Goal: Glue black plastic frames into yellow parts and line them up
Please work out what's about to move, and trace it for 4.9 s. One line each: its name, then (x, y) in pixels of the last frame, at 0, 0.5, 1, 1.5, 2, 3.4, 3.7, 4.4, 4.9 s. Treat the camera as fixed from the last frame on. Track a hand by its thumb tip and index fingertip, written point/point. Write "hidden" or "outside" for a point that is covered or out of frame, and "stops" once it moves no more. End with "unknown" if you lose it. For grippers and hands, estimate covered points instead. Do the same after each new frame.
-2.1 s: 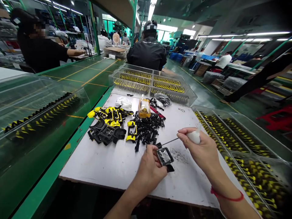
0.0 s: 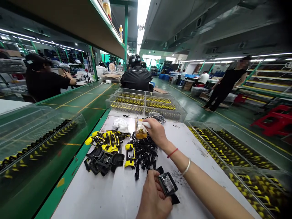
white glue bottle: (146, 125) (181, 169) (205, 189) (211, 198) (205, 194) (202, 141) (178, 160) (182, 163) (196, 188)
yellow and black plastic shell: (167, 184) (170, 183) (177, 186) (175, 187) (177, 187) (184, 144) stops
yellow and black plastic shell: (130, 155) (130, 155) (130, 155) (130, 155) (130, 155) (130, 155) (131, 156) (138, 184) (161, 193)
black plastic frame strip: hidden hidden hidden hidden hidden hidden hidden (168, 166) (181, 195)
left hand: (168, 203)/(162, 178) (164, 196)/(165, 169) (170, 194)/(183, 180) (175, 194)/(171, 181) (176, 194)/(173, 180) (127, 147)/(133, 142) (126, 149)/(132, 143) (137, 185)/(135, 175) (163, 199)/(165, 191)
right hand: (145, 125)/(143, 123) (173, 172)/(167, 165) (193, 192)/(186, 186) (196, 197)/(190, 185) (194, 193)/(191, 185) (192, 142)/(192, 142) (169, 160)/(168, 160) (170, 162)/(166, 158) (183, 189)/(171, 175)

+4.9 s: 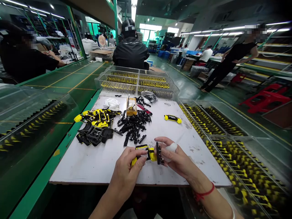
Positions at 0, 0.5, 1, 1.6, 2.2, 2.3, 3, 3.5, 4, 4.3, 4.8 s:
white glue bottle: (172, 148) (167, 149) (170, 169) (180, 164) (164, 170) (162, 170) (162, 162) (164, 156) (163, 165) (163, 159) (164, 161)
black plastic frame strip: (159, 153) (159, 160) (154, 155) (154, 156) (147, 158) stops
left hand: (143, 157)/(147, 152) (147, 157)/(151, 156) (146, 157)/(148, 157) (137, 150)/(140, 143) (141, 151)/(143, 144) (141, 152)/(143, 145) (143, 150)/(147, 148) (145, 151)/(149, 150) stops
right hand: (161, 149)/(154, 141) (158, 150)/(151, 144) (166, 159)/(159, 160) (165, 156)/(164, 157) (157, 159)/(153, 158) (157, 159)/(152, 158) (155, 158)/(155, 161) (157, 157)/(155, 159) (158, 158)/(156, 160) stops

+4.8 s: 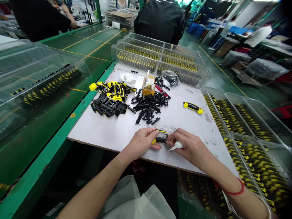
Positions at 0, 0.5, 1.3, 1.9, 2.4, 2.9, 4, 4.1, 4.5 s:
white glue bottle: (177, 145) (174, 149) (182, 140) (183, 141) (183, 140) (187, 144) (198, 137) (195, 135) (175, 124)
yellow and black plastic shell: (160, 137) (159, 135) (162, 137) (163, 139) (164, 140) (163, 139) (172, 141) (171, 142) (164, 141)
left hand: (160, 132)/(163, 132) (162, 136)/(162, 131) (162, 138)/(160, 130) (163, 140)/(160, 131) (160, 137)/(161, 131) (163, 139)/(157, 128) (165, 145)/(173, 137) (166, 146)/(170, 138) (162, 140)/(158, 127)
right hand: (171, 143)/(170, 144) (172, 145)/(169, 146) (169, 139)/(168, 137) (168, 143)/(171, 141) (169, 142)/(171, 141) (175, 139)/(169, 140) (181, 134)/(179, 133) (179, 133)/(177, 134) (167, 127)/(168, 130)

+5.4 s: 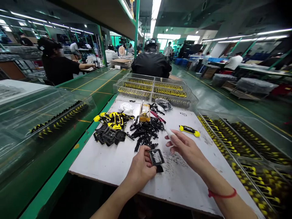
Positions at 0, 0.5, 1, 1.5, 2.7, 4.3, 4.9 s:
white glue bottle: (171, 135) (186, 149) (178, 151) (178, 151) (182, 153) (185, 148) (159, 107)
right hand: (170, 136)/(167, 134) (175, 142)/(175, 143) (168, 145)/(169, 147) (168, 146)/(169, 147) (174, 147)/(175, 149) (182, 140)/(181, 142) (151, 110)/(152, 109)

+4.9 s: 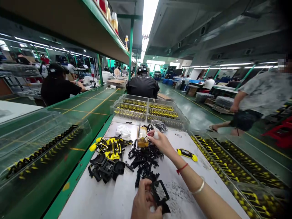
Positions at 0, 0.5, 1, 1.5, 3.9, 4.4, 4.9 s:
white glue bottle: (156, 133) (180, 149) (177, 165) (181, 164) (173, 189) (202, 197) (203, 206)
thin metal rod: (145, 135) (165, 149) (161, 172) (164, 175) hidden hidden hidden
yellow and black plastic shell: (159, 193) (157, 190) (157, 190) (157, 191) (162, 184) (174, 191) (174, 195)
right hand: (149, 137)/(149, 135) (166, 145)/(167, 145) (163, 165)/(166, 164) (167, 165)/(169, 163) (167, 196)/(158, 177) (187, 195)/(187, 192) (189, 202)/(185, 188)

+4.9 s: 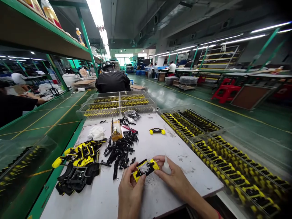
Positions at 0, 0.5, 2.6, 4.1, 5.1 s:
white glue bottle: (167, 167) (165, 170) (177, 159) (155, 170) (153, 197)
yellow and black plastic shell: (146, 169) (148, 172) (155, 132) stops
yellow and black plastic shell: hidden hidden (82, 174) (130, 188) (131, 184)
black plastic frame strip: hidden hidden hidden (144, 176) (140, 189)
left hand: (143, 173)/(136, 163) (145, 179)/(142, 165) (82, 182)/(79, 173) (137, 193)/(139, 187) (136, 196)/(137, 195)
right hand: (156, 169)/(154, 160) (156, 172)/(154, 164) (167, 159)/(168, 157) (145, 178)/(143, 164) (152, 188)/(148, 193)

